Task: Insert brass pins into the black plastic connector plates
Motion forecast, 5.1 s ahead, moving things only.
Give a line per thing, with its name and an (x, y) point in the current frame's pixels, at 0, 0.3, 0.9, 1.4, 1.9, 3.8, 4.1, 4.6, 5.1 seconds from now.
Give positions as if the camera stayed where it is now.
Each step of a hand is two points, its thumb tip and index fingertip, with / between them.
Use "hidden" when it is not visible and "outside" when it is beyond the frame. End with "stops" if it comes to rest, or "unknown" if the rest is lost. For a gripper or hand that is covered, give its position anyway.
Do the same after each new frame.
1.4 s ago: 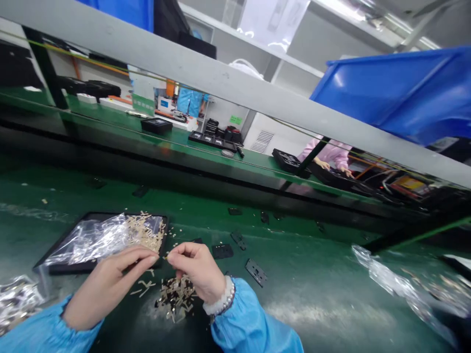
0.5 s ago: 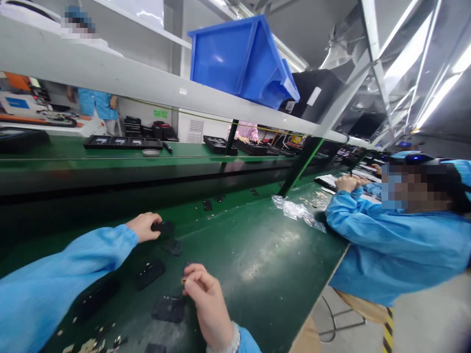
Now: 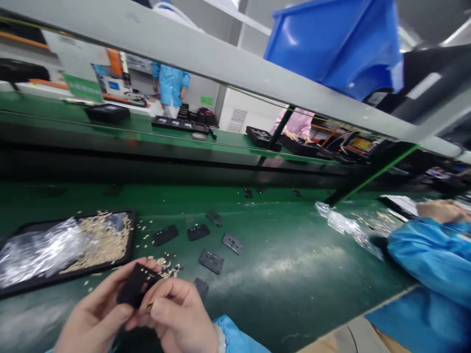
black plastic connector plate: (138, 285) (121, 291) (120, 291) (118, 294) (117, 294) (106, 311) (102, 307) (124, 297) (131, 294)
small brass pin: (150, 306) (127, 312) (117, 320) (121, 319) (121, 320) (111, 327) (115, 320) (124, 304) (130, 302)
left hand: (131, 283)/(135, 259) (97, 278)/(115, 266) (100, 282)/(118, 269) (95, 286)/(114, 270) (96, 286)/(113, 270) (97, 286)/(81, 292) (102, 284)/(90, 287) (122, 276)/(122, 278) (130, 274)/(130, 276)
right hand: (153, 314)/(152, 311) (134, 310)/(135, 328) (127, 316)/(128, 333) (133, 313)/(140, 327) (134, 315)/(143, 328) (121, 321)/(122, 337) (128, 323)/(115, 325) (130, 303)/(122, 304) (127, 304)/(123, 309)

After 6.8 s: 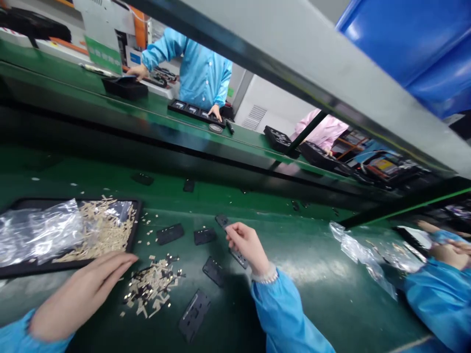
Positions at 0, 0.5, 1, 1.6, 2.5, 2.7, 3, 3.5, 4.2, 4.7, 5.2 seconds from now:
small brass pin: hidden hidden hidden (173, 254) (142, 297) (138, 302) (135, 301) (112, 306) (79, 297) (71, 273) (76, 287)
left hand: (128, 264)/(139, 257) (170, 258)/(168, 258) (173, 263)/(175, 250) (156, 257)/(161, 255) (141, 303)/(141, 300) (137, 309)/(137, 307) (130, 307)/(136, 300) (94, 331)/(119, 317) (55, 326)/(78, 312) (60, 273)/(74, 274) (49, 312)/(81, 290)
right hand: (223, 227)/(224, 234) (189, 271)/(182, 274) (177, 263)/(175, 260) (181, 253)/(176, 264) (148, 310)/(142, 301) (143, 313)/(139, 304) (139, 315)/(131, 310) (116, 308)/(105, 317) (97, 287)/(86, 302) (111, 247)/(93, 245) (79, 285)/(78, 290)

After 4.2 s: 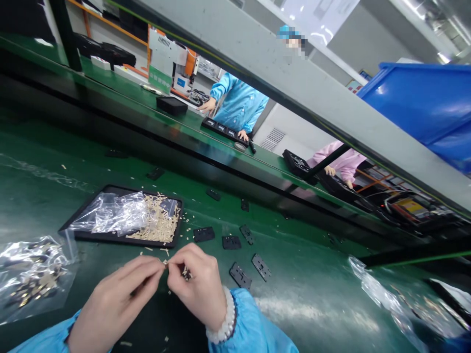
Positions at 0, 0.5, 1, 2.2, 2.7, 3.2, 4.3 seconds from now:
black plastic connector plate: (213, 194) (213, 194) (213, 194) (213, 194) (236, 228) (274, 285) (201, 293)
small brass pin: (166, 263) (152, 245) (163, 255) (224, 246) (266, 284) (257, 300) (174, 311)
left hand: (157, 277)/(162, 274) (151, 243)/(151, 248) (153, 267)/(162, 259) (208, 232)/(203, 233) unknown
right hand: (177, 258)/(170, 267) (176, 232)/(164, 229) (166, 254)/(162, 258) (225, 247)/(226, 255) (271, 282)/(264, 297) (264, 303)/(252, 304) (179, 314)/(180, 325)

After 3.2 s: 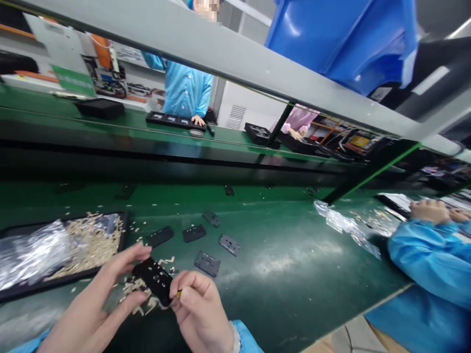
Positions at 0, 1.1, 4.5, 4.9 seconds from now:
black plastic connector plate: (155, 280) outside (74, 323) (77, 321)
small brass pin: (179, 293) (79, 352) (106, 330) (108, 326)
left hand: (133, 291)/(147, 258) (81, 305)/(77, 304) (109, 298)/(104, 297) (114, 300)/(106, 298)
right hand: (179, 296)/(179, 298) outside (86, 338)/(109, 332) (108, 333)/(101, 349)

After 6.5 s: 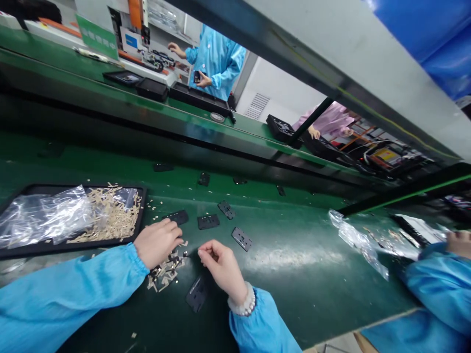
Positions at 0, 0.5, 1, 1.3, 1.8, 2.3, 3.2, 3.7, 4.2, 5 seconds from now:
black plastic connector plate: (163, 167) (163, 167) (163, 167) (163, 167) (163, 167) (163, 167) (163, 167) (163, 167) (163, 167) (149, 221)
small brass pin: hidden hidden hidden (188, 261) (139, 288) (109, 296) (72, 271) (85, 264) (139, 250) (236, 246)
left hand: (183, 239)/(179, 242) (190, 241)/(192, 230) (198, 239)/(200, 228) (191, 252)/(184, 256) (136, 292)/(139, 289) (97, 308)/(111, 300) (69, 275)/(76, 277) (73, 269)/(84, 269) (136, 254)/(136, 260) unknown
right hand: (197, 251)/(200, 256) (200, 250)/(200, 255) (198, 251)/(199, 255) (179, 271)/(178, 263) (141, 291)/(141, 315) (116, 293)/(105, 300) (74, 268)/(72, 274) (115, 232)/(115, 242) (131, 254)/(144, 257) (238, 246)/(235, 255)

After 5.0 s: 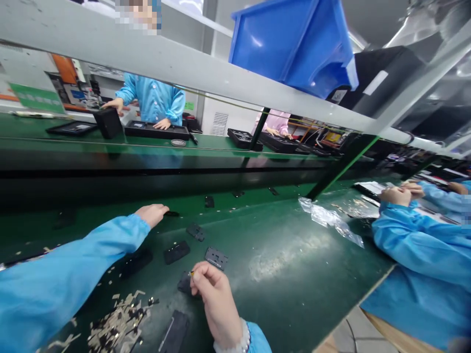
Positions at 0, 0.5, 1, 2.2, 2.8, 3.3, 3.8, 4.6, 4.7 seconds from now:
black plastic connector plate: (77, 289) outside outside outside outside outside outside outside outside
small brass pin: (191, 274) outside outside outside outside outside outside outside outside
right hand: (190, 274)/(194, 284) outside outside outside outside outside outside outside outside

